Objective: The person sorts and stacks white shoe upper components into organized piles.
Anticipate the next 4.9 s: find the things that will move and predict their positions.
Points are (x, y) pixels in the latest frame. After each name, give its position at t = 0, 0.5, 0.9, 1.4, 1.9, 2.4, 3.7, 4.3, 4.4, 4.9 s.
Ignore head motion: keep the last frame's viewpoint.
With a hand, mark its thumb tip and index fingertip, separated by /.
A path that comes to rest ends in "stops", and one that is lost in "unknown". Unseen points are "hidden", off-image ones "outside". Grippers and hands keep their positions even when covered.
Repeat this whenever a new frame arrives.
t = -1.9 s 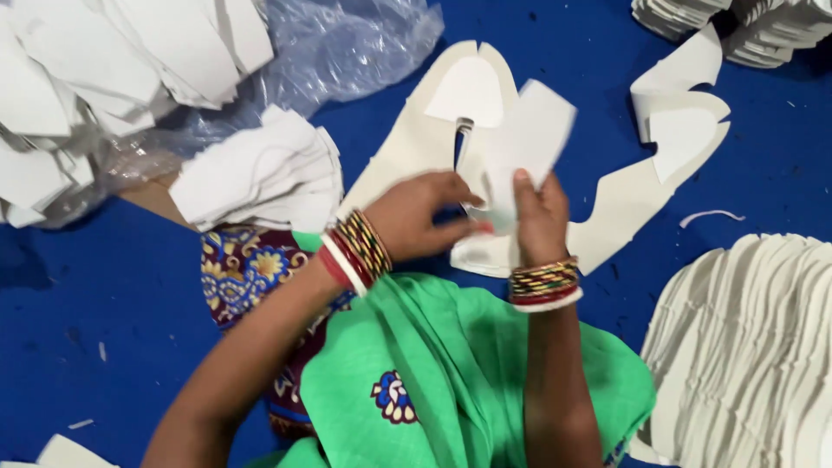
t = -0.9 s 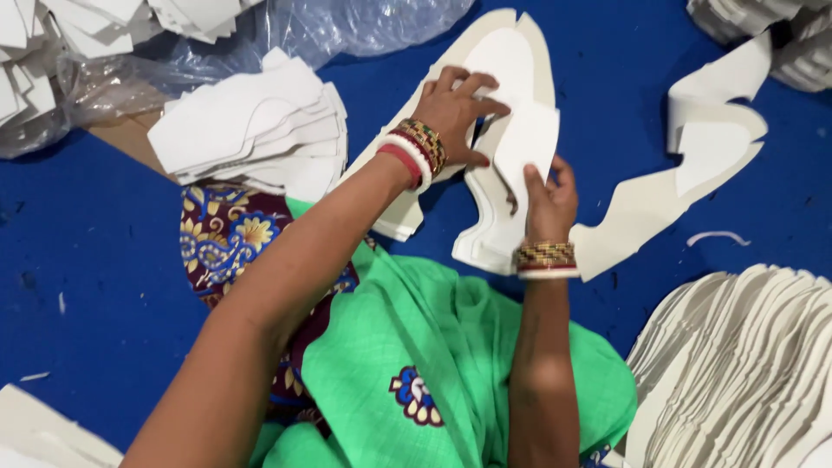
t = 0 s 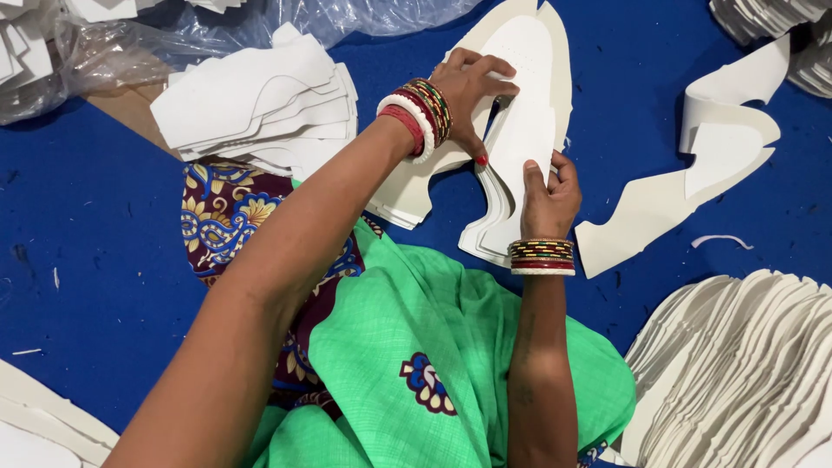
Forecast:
white side lining piece: (525, 156) (523, 157) (518, 150) (517, 159) (516, 159) (509, 173) stops
white side lining piece: (234, 91) (234, 91) (234, 91) (234, 91) (234, 91) (234, 91) (261, 83) outside (428, 34) (436, 145)
left hand: (478, 161)/(513, 85) (485, 121)/(515, 96) (487, 161)/(520, 95) (485, 158)/(519, 90) (483, 159)/(516, 92) (488, 164)/(526, 97) (242, 65)/(251, 51) outside (313, 35)/(363, 41) (402, 154)/(393, 133)
right hand: (530, 162)/(543, 151) (527, 162)/(541, 150) (523, 156)/(539, 146) (505, 231)/(550, 179) (493, 227)/(522, 201) (463, 183)/(520, 139) (468, 149)/(507, 108) (471, 148)/(507, 111) (473, 151)/(507, 113) (460, 159)/(507, 118)

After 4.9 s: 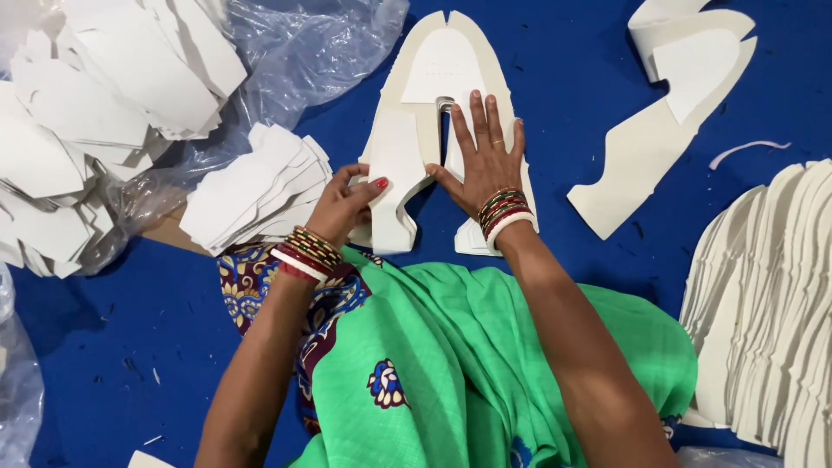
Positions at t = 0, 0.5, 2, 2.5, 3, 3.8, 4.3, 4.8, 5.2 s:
white side lining piece: (394, 166) (402, 136) (418, 156) (430, 156) (434, 158) (440, 158) (436, 157) (451, 152) (458, 165)
left hand: (379, 186)/(371, 170) (389, 155)/(388, 136) (400, 165)/(377, 114) (404, 168)/(392, 115) (401, 165)/(393, 116) (399, 166)/(397, 120) (397, 164)/(397, 118) (410, 189)/(399, 131) (383, 213)/(384, 191)
right hand: (429, 164)/(455, 104) (427, 170)/(458, 103) (451, 161)/(453, 104) (455, 162)/(452, 106) (456, 163)/(452, 107) (456, 163)/(451, 109) (441, 160)/(446, 107) (425, 143)/(421, 100) (427, 141)/(426, 102)

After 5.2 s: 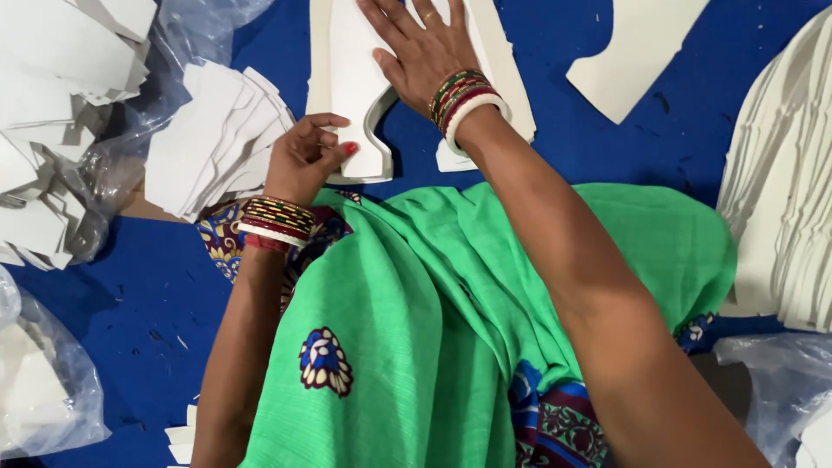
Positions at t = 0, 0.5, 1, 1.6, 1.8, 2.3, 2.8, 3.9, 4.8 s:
white side lining piece: (356, 81) (355, 89) (343, 90) (284, 95) (284, 95) (284, 95) (284, 95) hidden hidden
cream shoe upper with white toe patch: (650, 23) (650, 23) (650, 23) (650, 23) (650, 23) outside outside outside outside
left hand: (354, 153)/(348, 125) (360, 153)/(346, 129) (358, 148)/(343, 132) (394, 135)/(351, 110) (408, 112)/(344, 38) (427, 92)/(385, 17) (407, 73)/outside (370, 94)/(333, 54) (281, 142)/(245, 127)
right hand: (379, 46)/outside (379, 46)/outside (374, 44)/outside (372, 40)/outside (369, 41)/outside outside outside (360, 48)/outside (378, 87)/(367, 51)

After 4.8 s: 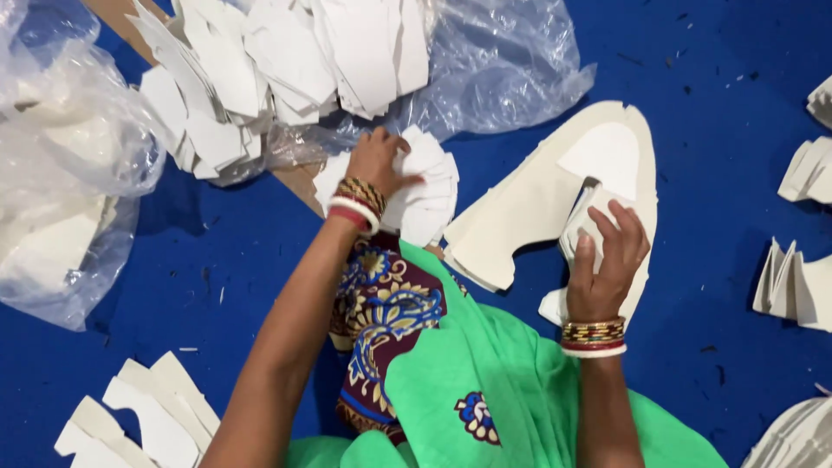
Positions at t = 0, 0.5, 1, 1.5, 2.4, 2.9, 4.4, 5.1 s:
white side lining piece: (370, 172) (377, 167) (274, 50) (736, 247) (616, 225) (616, 224) (617, 236) (617, 236)
left hand: (421, 184)/(405, 152) (421, 157)/(407, 153) (285, 88)/(257, 65) (557, 247)/(595, 198) (573, 172)/(615, 156) (583, 174)/(618, 161) (585, 217)/(617, 154) (410, 147)/(407, 123)
right hand: (580, 235)/(587, 211) (594, 236)/(591, 218) (554, 248)/(534, 239) (716, 260)/(728, 239) (619, 230)/(647, 212) (618, 229)/(647, 206) (599, 247)/(647, 224) (581, 217)/(632, 184)

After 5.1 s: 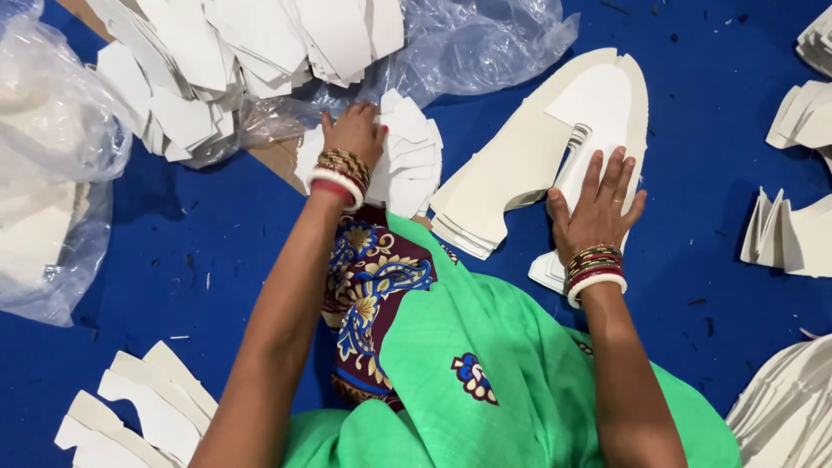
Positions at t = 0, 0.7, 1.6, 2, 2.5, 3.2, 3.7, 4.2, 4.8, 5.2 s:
white side lining piece: (354, 140) (168, 100) (565, 167) (542, 158) (523, 161) (538, 167) (542, 167) (540, 172) (532, 174) (533, 170)
left hand: (380, 130)/(374, 106) (108, 114)/(182, 120) (507, 195)/(520, 150) (495, 165)/(498, 136) (480, 152)/(479, 133) (495, 158)/(495, 141) (501, 149)/(498, 132) (500, 161)/(496, 144) stops
right hand: (552, 187)/(601, 150) (552, 184)/(599, 152) (590, 178)/(578, 168) (561, 170)/(573, 131) (510, 186)/(567, 134) (502, 211)/(583, 139) (530, 203)/(582, 136) (534, 201)/(583, 136) (555, 190)/(587, 133) (534, 166)/(573, 122)

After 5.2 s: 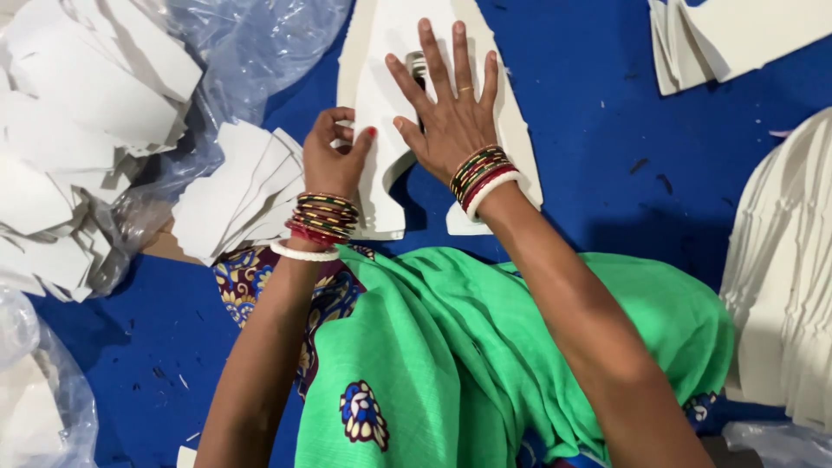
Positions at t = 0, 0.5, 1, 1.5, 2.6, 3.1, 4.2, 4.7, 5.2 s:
white side lining piece: (385, 130) (379, 151) (386, 148) (389, 149) (347, 147) stops
cream shoe upper with white toe patch: (754, 26) (754, 26) (754, 26) (754, 26) (754, 26) (754, 26) (751, 27) outside (260, 99)
left hand: (372, 130)/(356, 116) (378, 195)/(353, 137) (375, 203)/(373, 183) (386, 197)/(374, 183) (402, 125)/(383, 63) (411, 127)/(399, 68) (426, 116)/(396, 51) (369, 97)/(317, 23) (176, 137)/(284, 78)
right hand: (394, 118)/(391, 50) (396, 114)/(395, 57) (398, 109)/(400, 56) (398, 106)/(400, 52) (402, 112)/(395, 55) (407, 94)/(417, 35) (668, 102)/(750, 100) (742, 93)/(778, 36) (542, 79)/(548, 18)

